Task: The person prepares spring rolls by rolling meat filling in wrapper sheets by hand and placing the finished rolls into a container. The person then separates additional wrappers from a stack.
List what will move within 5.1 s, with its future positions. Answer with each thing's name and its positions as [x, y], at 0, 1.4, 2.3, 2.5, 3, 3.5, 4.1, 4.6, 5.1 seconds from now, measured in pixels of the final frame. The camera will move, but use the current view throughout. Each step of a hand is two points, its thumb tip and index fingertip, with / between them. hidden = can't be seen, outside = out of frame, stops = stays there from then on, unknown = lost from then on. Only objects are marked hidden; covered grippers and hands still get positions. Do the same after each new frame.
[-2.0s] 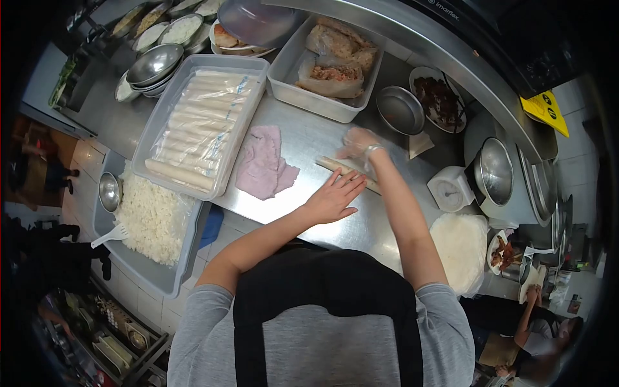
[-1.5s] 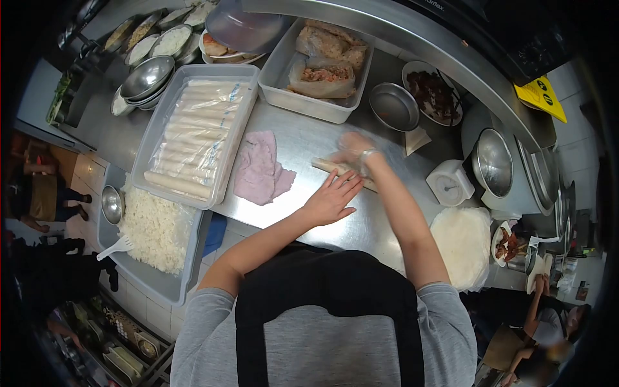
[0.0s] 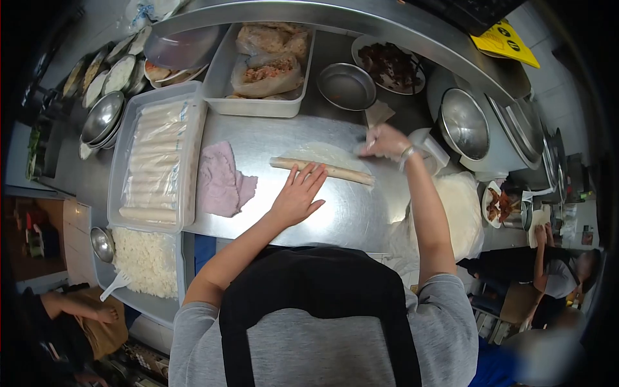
hand-rolled spring roll: [322, 170] [323, 170] [327, 168] [326, 168] [328, 167] [327, 166] [322, 164] [325, 157] [327, 148]
left hand: [323, 200]/[324, 169] [328, 197]/[335, 171] [326, 190]/[336, 167] [325, 189]/[337, 166] [324, 188]/[337, 165] [324, 188]/[336, 165] [321, 180]/[336, 163] [320, 161]/[331, 152] [322, 148]/[330, 138]
right hand: [361, 148]/[372, 143] [373, 189]/[385, 188] [376, 177]/[377, 167] [370, 177]/[371, 167] [373, 181]/[375, 167] [378, 172]/[378, 167] [354, 175]/[355, 168] [358, 160]/[356, 155] [341, 148]/[342, 145]

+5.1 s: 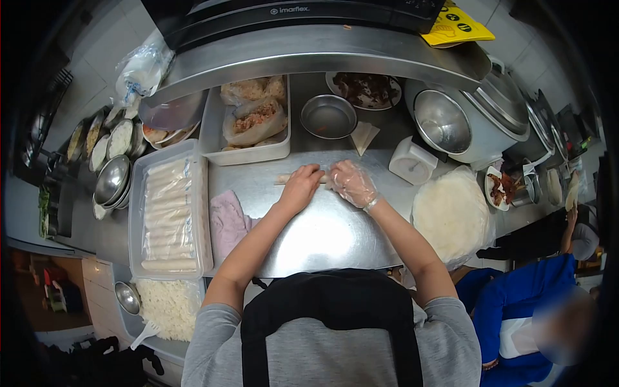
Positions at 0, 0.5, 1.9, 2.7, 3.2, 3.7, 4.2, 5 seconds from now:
hand-rolled spring roll: [321, 179] [316, 215] [329, 201] [350, 194] [346, 194] [344, 202] [337, 199] [339, 205]
left hand: [317, 180]/[323, 169] [312, 218]/[319, 203] [360, 178]/[357, 175] [365, 184]/[358, 105] [373, 190]/[364, 191] [369, 191]/[366, 190] [368, 194]/[360, 195] [369, 197]/[370, 194]
right hand: [334, 176]/[334, 173] [331, 210]/[333, 208] [342, 209]/[341, 181] [341, 206]/[331, 191] [371, 214]/[373, 191] [352, 199]/[354, 182] [348, 204]/[349, 184] [344, 205]/[346, 182]

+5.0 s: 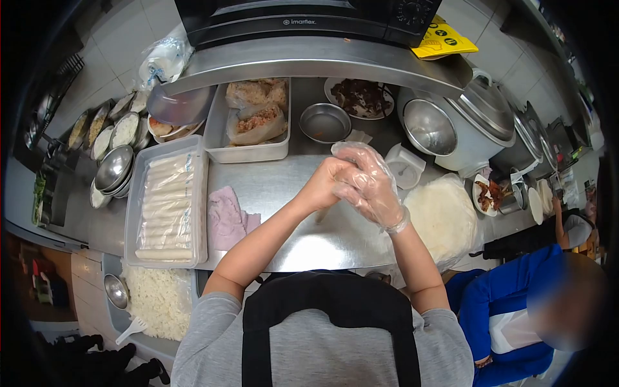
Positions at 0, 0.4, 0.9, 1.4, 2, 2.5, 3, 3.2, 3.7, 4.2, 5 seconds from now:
hand-rolled spring roll: [334, 192] [332, 174] [344, 209] [344, 185] [328, 184] [326, 191] [314, 198] [320, 187] [315, 190] [317, 186] [310, 204]
left hand: [361, 187]/[362, 184] [269, 125]/[299, 113] [345, 214]/[350, 211] [359, 177]/[358, 171] [358, 177]/[355, 177] [357, 184]/[355, 168] [349, 165]/[336, 172] [351, 175]/[340, 178] [349, 184]/[347, 182] [351, 179]/[351, 165] [344, 183]/[337, 187]
right hand: [339, 190]/[341, 171] [349, 213]/[337, 202] [350, 188]/[342, 179] [347, 204]/[345, 187] [354, 177]/[347, 167] [344, 183]/[343, 165] [341, 190]/[335, 184] [346, 196]/[344, 173] [337, 195]/[334, 178] [331, 194]/[332, 172] [332, 204]/[329, 186]

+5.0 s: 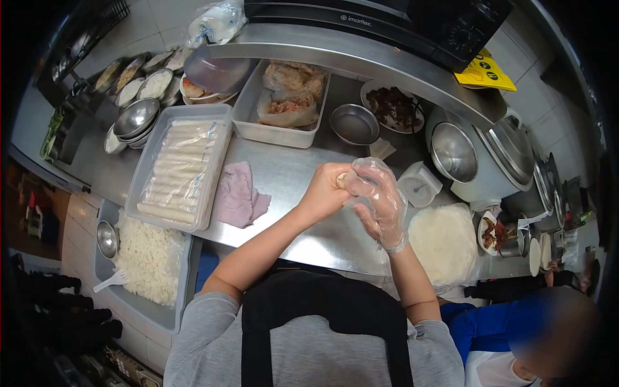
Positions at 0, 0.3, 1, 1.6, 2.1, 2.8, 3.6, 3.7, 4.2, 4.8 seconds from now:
hand-rolled spring roll: [338, 189] [338, 193] [320, 195] [236, 210] [167, 199] stops
left hand: [365, 183]/[357, 185] [363, 191]/[357, 192] [344, 179]/[346, 172] [221, 203]/[243, 198] [155, 197]/[158, 194] [159, 196]/[159, 195] [225, 204]/[229, 188] [267, 215]/[272, 199] [334, 247]/[338, 235] [342, 244]/[346, 233]
right hand: [350, 199]/[351, 181] [358, 197]/[358, 180] [353, 179]/[336, 158] [267, 198]/[262, 185] [175, 202]/[177, 191] [178, 204]/[182, 196] [418, 246]/[428, 239] [415, 240]/[425, 234] [423, 238]/[425, 238] [434, 238]/[435, 232]

